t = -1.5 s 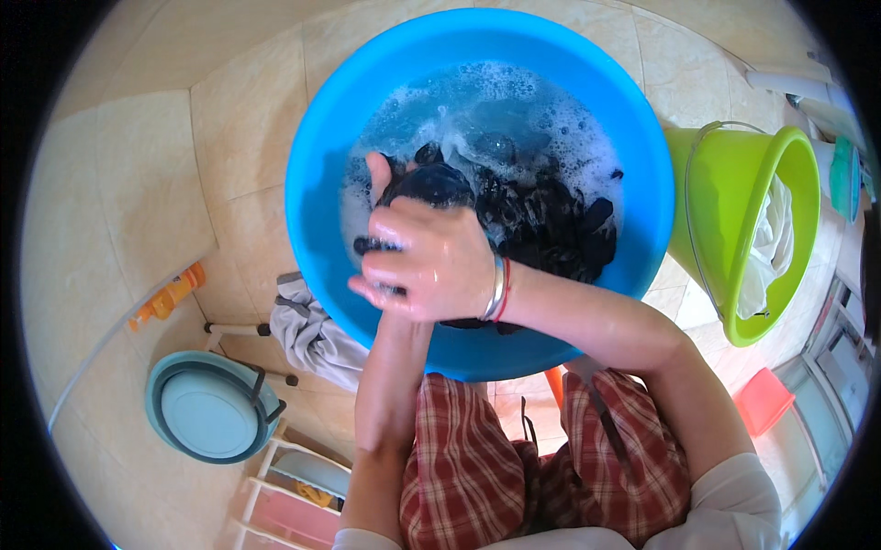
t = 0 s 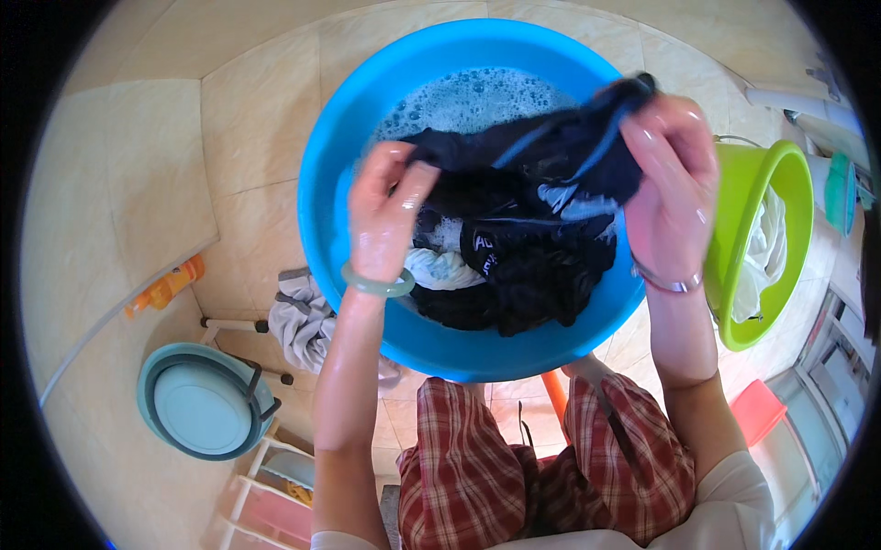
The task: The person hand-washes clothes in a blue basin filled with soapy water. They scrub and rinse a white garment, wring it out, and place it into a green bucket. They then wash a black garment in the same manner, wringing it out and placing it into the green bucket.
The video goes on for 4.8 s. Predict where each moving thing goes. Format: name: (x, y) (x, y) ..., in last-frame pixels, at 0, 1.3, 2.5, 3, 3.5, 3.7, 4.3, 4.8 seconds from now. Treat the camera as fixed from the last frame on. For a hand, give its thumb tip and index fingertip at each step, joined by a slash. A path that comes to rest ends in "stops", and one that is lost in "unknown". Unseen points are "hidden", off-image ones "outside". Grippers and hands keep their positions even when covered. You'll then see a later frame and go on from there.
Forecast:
dark garment with blue trim: (530, 162) (369, 212) (482, 177) (481, 218) (489, 200) (513, 204) (473, 207) (420, 267)
left hand: (437, 168)/(428, 158) (335, 223)/(369, 192) (412, 244)/(417, 218) (489, 304)/(521, 285) (437, 226)/(459, 198) (491, 256)/(518, 226) (438, 237)/(450, 175) (371, 328)/(337, 283)
right hand: (625, 141)/(633, 124) (513, 160)/(503, 135) (557, 164)/(544, 128) (486, 205)/(498, 180) (534, 166)/(521, 159) (529, 177)/(507, 164) (517, 259)/(493, 235) (457, 222)/(448, 139)

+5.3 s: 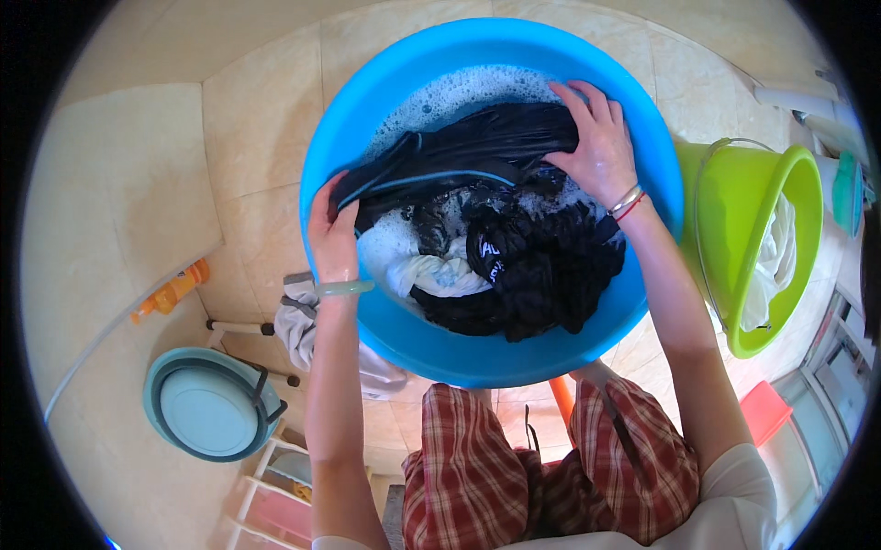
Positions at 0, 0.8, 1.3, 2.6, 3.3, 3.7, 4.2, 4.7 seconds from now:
dark garment with blue trim: (461, 154) (443, 150) (433, 203) (472, 225) (498, 210) (490, 188) (490, 210) (559, 274)
left hand: (367, 203)/(343, 167) (390, 157)/(419, 147) (396, 148)/(437, 134) (417, 207)/(441, 180) (507, 229)/(442, 149) (469, 208)/(444, 175) (496, 209)/(455, 183) (569, 290)/(567, 292)
right hand: (551, 151)/(551, 88) (451, 189)/(439, 169) (417, 302)/(394, 281) (520, 240)/(508, 210) (478, 218)/(464, 180) (521, 157)/(526, 137) (511, 178)/(511, 172) (524, 220)/(503, 217)

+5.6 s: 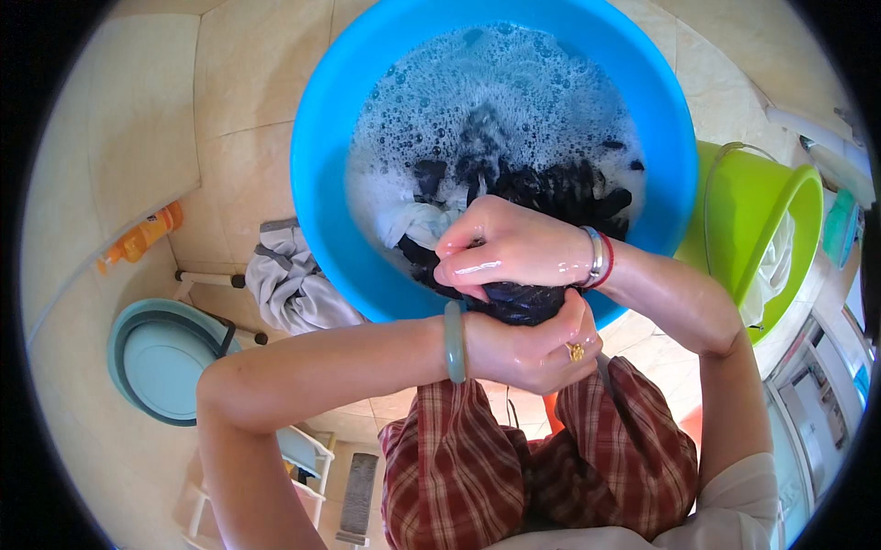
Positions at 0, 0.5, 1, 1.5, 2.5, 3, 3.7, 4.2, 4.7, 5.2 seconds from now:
dark garment with blue trim: (520, 297) (493, 235) (516, 213) (697, 265) (786, 217) stops
white and pale blue garment: (418, 225) (418, 225) (418, 225) (418, 225) (435, 225) (443, 224) (416, 218) (430, 224) (396, 238) (396, 238)
black garment with white lettering: (544, 197) (544, 197) (544, 197) (544, 197) (544, 197) (544, 197) (528, 232) (528, 231) (619, 210) (488, 102)
left hand: (564, 331)/(555, 328) (525, 296)/(527, 292) (464, 179)/(480, 163) (753, 244)/(720, 208) (806, 251)/(793, 196) (444, 210)/(444, 180) (384, 257)/(367, 233) (420, 294)/(412, 267) (493, 216)/(486, 187) (467, 129)/(389, 69)
right hand: (453, 280)/(478, 291) (442, 191)/(455, 216) (596, 182)/(555, 155) (769, 264)/(729, 212) (783, 222)/(804, 211) (506, 273)/(480, 226) (537, 247)/(526, 217) (515, 239)/(509, 231) (742, 203)/(737, 179) (503, 133)/(512, 72)

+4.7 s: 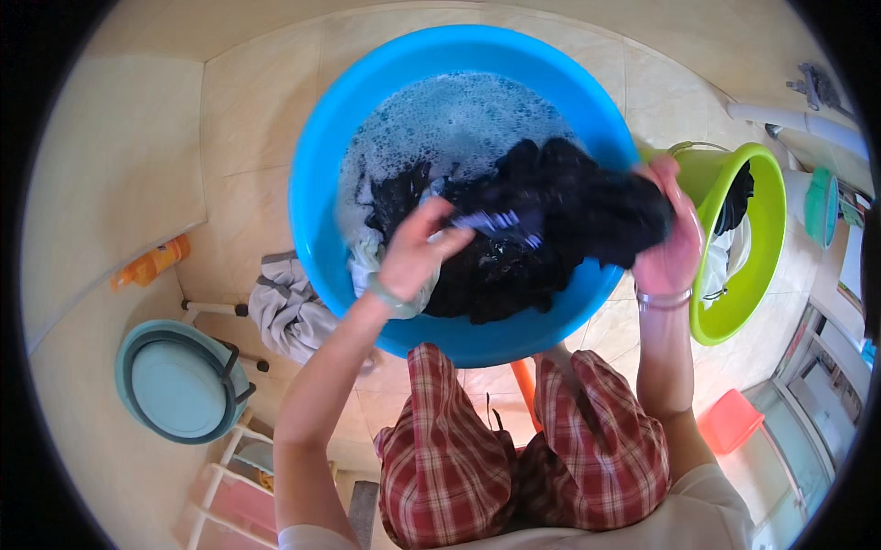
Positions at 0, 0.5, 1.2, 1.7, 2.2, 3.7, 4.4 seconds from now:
black garment with white lettering: (551, 209) (457, 145) (465, 174) (444, 198) (463, 168) (433, 194) (446, 204)
left hand: (467, 237)/(461, 213) (445, 166)/(377, 116) (439, 135)/(443, 117) (424, 182)/(447, 171) (427, 152)/(425, 137) (383, 253)/(356, 215) (419, 204)/(422, 163)
right hand: (678, 192)/(668, 171) (478, 167)/(481, 112) (428, 262)/(431, 242) (428, 175)/(439, 177) (482, 141)/(489, 133) (481, 205)/(504, 217) (493, 224)/(500, 200)

